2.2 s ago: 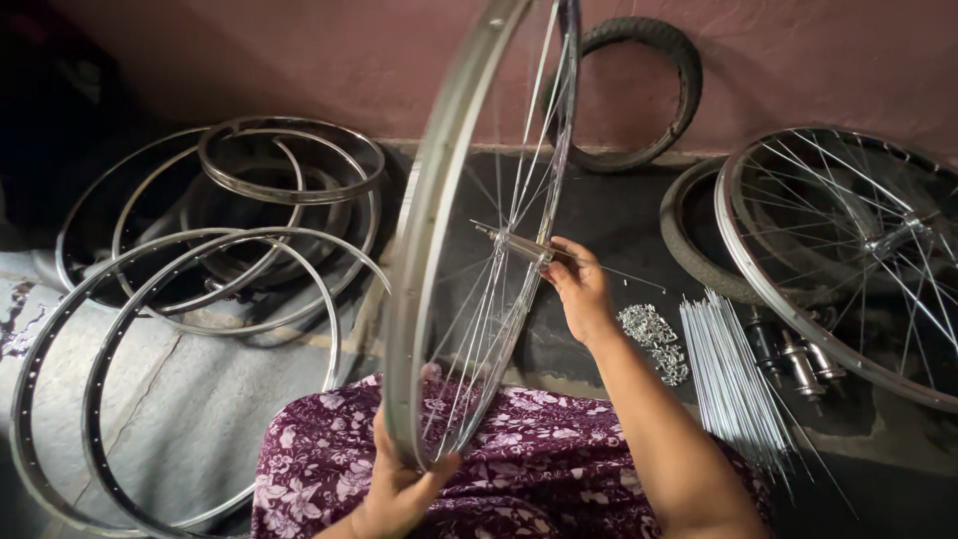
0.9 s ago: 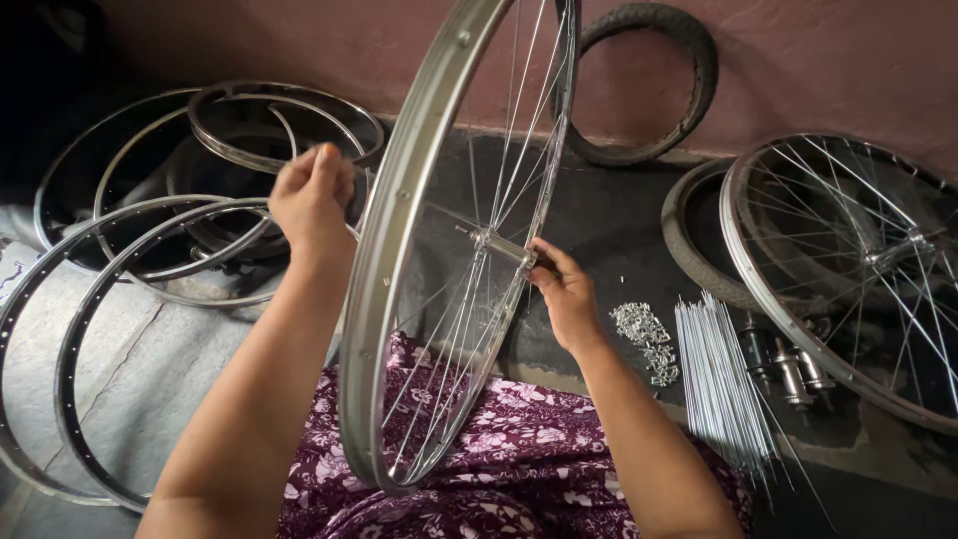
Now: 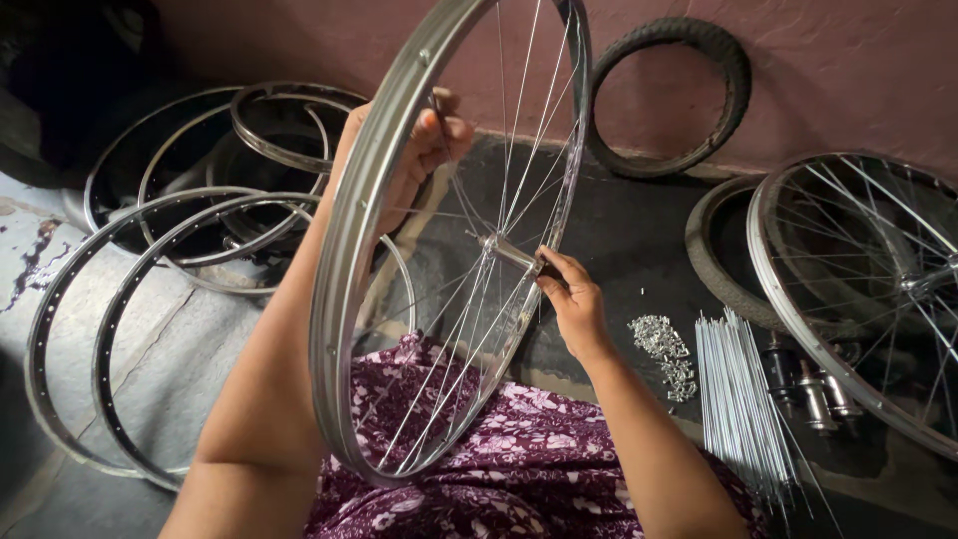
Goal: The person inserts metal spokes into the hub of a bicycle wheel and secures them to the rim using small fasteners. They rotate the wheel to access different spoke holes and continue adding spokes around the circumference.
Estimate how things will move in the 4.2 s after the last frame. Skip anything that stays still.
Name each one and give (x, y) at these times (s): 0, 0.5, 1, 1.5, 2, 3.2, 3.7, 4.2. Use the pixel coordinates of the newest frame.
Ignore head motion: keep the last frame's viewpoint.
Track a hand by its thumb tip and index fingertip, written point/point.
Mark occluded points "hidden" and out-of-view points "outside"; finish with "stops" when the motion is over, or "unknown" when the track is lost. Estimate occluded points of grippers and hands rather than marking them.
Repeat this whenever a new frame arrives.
partly laced bicycle wheel: (464, 240) (490, 232) (433, 230) (440, 239) (458, 239) (490, 226) (499, 242) (533, 228)
thin metal spoke: (463, 192) (446, 286) hidden hidden hidden hidden hidden hidden
small silver spoke nipple: hidden hidden hidden hidden hidden (539, 332) (584, 525) hidden
left hand: (437, 111)/(451, 101) (367, 313)/(395, 296) (349, 367)/(362, 319) (361, 367)/(377, 307) (387, 363)/(411, 308) (481, 338)/(494, 279) (511, 336)/(522, 288) (553, 339)/(563, 290)
right hand: (538, 280)/(541, 249) (548, 278)/(551, 247) (670, 320)/(663, 307) (668, 334)/(674, 328) (540, 296)/(536, 294) (543, 339)/(543, 337) (594, 534)/(597, 522) outside/(600, 531)

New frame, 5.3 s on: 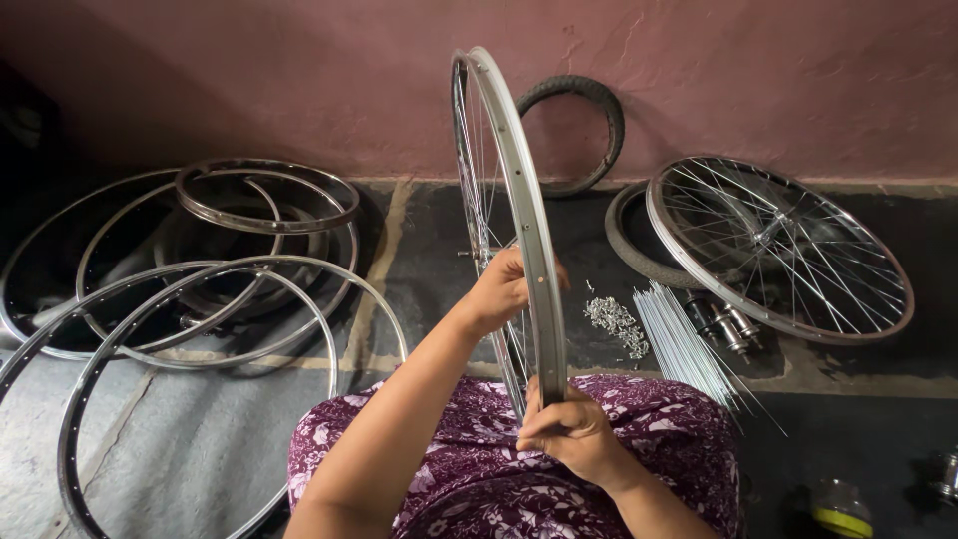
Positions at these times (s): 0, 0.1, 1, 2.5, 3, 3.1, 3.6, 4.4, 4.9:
partly laced bicycle wheel: (510, 232) (512, 234) (501, 244) (482, 245) (485, 243) (485, 244) (480, 243) stops
left hand: (557, 282)/(562, 287) (552, 282)/(556, 293) (536, 280)/(542, 280) (541, 287)/(551, 283) (543, 283)/(553, 280) (541, 283)/(552, 280) (537, 283)/(549, 274) (531, 309)/(543, 297) (530, 316)/(543, 302)
right hand: (520, 451)/(523, 443) (522, 450)/(526, 447) (578, 300)/(578, 285) (559, 290)/(559, 280) (559, 289)/(562, 277) (558, 289)/(561, 277) (550, 299)/(545, 280) (571, 359)/(601, 322) (568, 364)/(587, 322)

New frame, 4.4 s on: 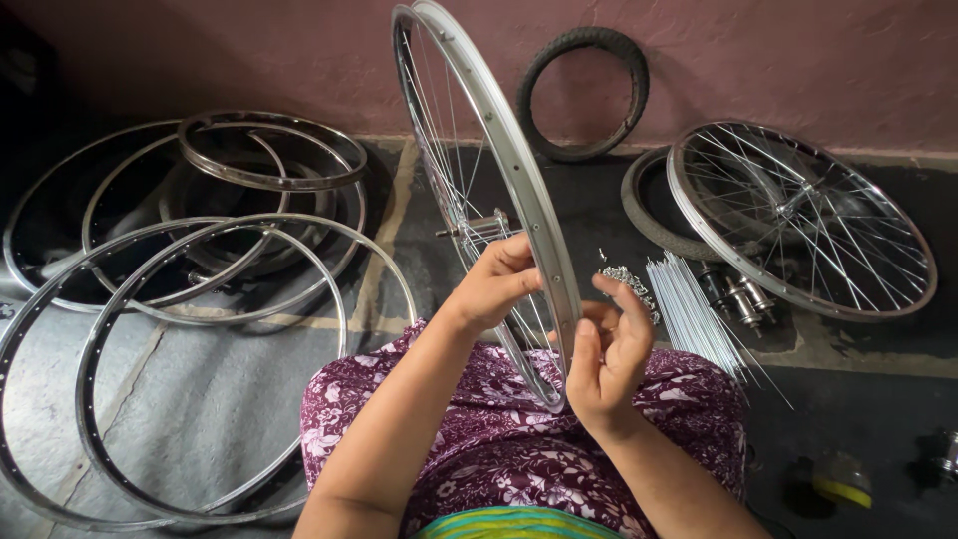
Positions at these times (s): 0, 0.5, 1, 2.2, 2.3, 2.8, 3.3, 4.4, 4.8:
partly laced bicycle wheel: (488, 210) (489, 208) (489, 210) (495, 202) (492, 199) (447, 202) (452, 200) (428, 199) (415, 195)
left hand: (545, 275)/(558, 264) (543, 282)/(557, 268) (546, 281)/(549, 279) (518, 261)/(543, 246) (507, 258)/(532, 245) (459, 298)/(396, 233) (411, 338)/(397, 276) (324, 340)/(313, 275) (302, 312)/(287, 246)
right hand: (584, 327)/(618, 290) (581, 331)/(603, 290) (577, 335)/(594, 296) (533, 350)/(542, 314) (523, 347)/(532, 311) (436, 408)/(426, 355) (561, 308)/(557, 298) (691, 322)/(696, 319) (631, 252)/(624, 243)

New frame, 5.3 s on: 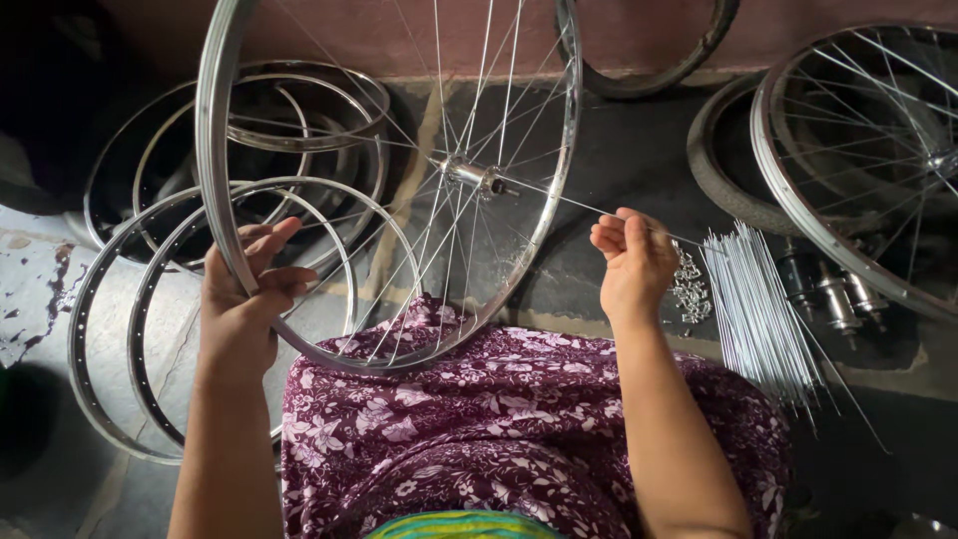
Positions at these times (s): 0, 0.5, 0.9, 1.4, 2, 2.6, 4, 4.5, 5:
partly laced bicycle wheel: (407, 165) (416, 165) (432, 164) (468, 160) (490, 168) (466, 162) (456, 172) (467, 173) (435, 177)
thin metal spoke: (599, 211) (602, 213) (583, 205) (579, 188) (574, 192) (422, 145) (412, 231) hidden hidden
left hand: (282, 303)/(261, 230) (295, 307)/(273, 234) (316, 305)/(293, 233) (367, 317)/(346, 248) (471, 161)/(484, 159) (334, 108)/(338, 109) (330, 266)/(365, 238) (420, 349)/(415, 300) (394, 313)/(394, 243)
right hand: (636, 219)/(625, 214) (630, 219)/(619, 215) (601, 209)/(590, 207) (526, 185)/(548, 169) (531, 190)/(574, 172) (521, 194)/(544, 171) (523, 187)/(517, 173) (532, 192)/(522, 179) (695, 256)/(694, 246)

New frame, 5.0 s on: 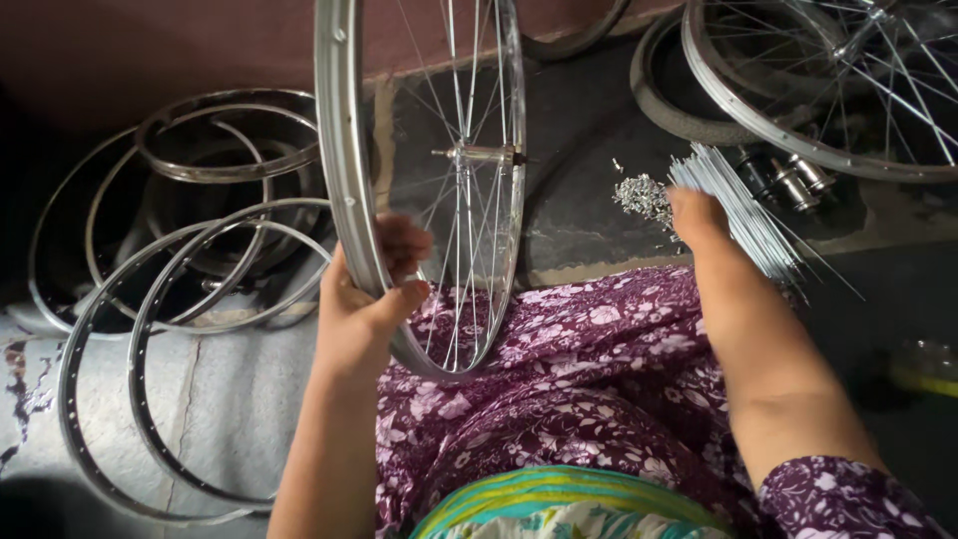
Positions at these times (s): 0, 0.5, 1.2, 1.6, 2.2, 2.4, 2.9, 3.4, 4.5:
partly laced bicycle wheel: (431, 154) (415, 145) (444, 150) (495, 147) (509, 141) (508, 147) (500, 151) (486, 150) (473, 153)
small silver spoke nipple: hidden hidden hidden (550, 363) (574, 355) (587, 331) (628, 253) hidden hidden
left hand: (423, 293)/(404, 228) (407, 300)/(397, 240) (493, 250)/(490, 216) (543, 256)/(573, 230) (584, 228)/(589, 221) (563, 244)/(568, 237) (578, 236)/(582, 232) (569, 221)/(577, 220) (560, 234)/(574, 216)
right hand: (660, 190)/(655, 182) (653, 242)/(648, 239) (546, 333)/(548, 328) (560, 363)/(551, 355) (582, 359)/(574, 354) (584, 365)/(577, 358) (644, 258)/(646, 242) (590, 235)/(589, 223) (590, 262)/(573, 244)

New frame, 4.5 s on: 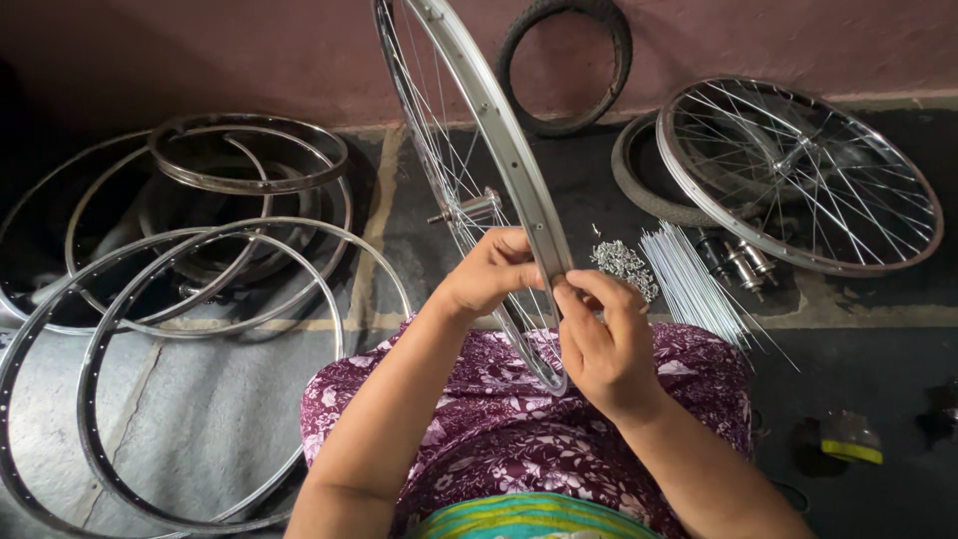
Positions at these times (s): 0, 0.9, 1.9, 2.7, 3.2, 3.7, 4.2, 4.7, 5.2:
partly laced bicycle wheel: (476, 195) (479, 193) (486, 193) (482, 195) (484, 195) (473, 187) (417, 188) (432, 193) (444, 198)
left hand: (543, 277)/(557, 263) (545, 276)/(559, 279) (546, 262)/(549, 267) (541, 270)/(559, 276) (535, 278)/(550, 273) (484, 285)/(475, 234) (435, 292)/(364, 236) (406, 322)/(371, 252) (378, 348)/(352, 285)
right hand: (569, 302)/(557, 282) (578, 317)/(606, 289) (580, 311)/(567, 276) (575, 321)/(606, 285) (572, 323)/(604, 285) (513, 345)/(496, 292) (452, 401)/(441, 360) (471, 384)/(449, 357) (676, 302)/(676, 302)

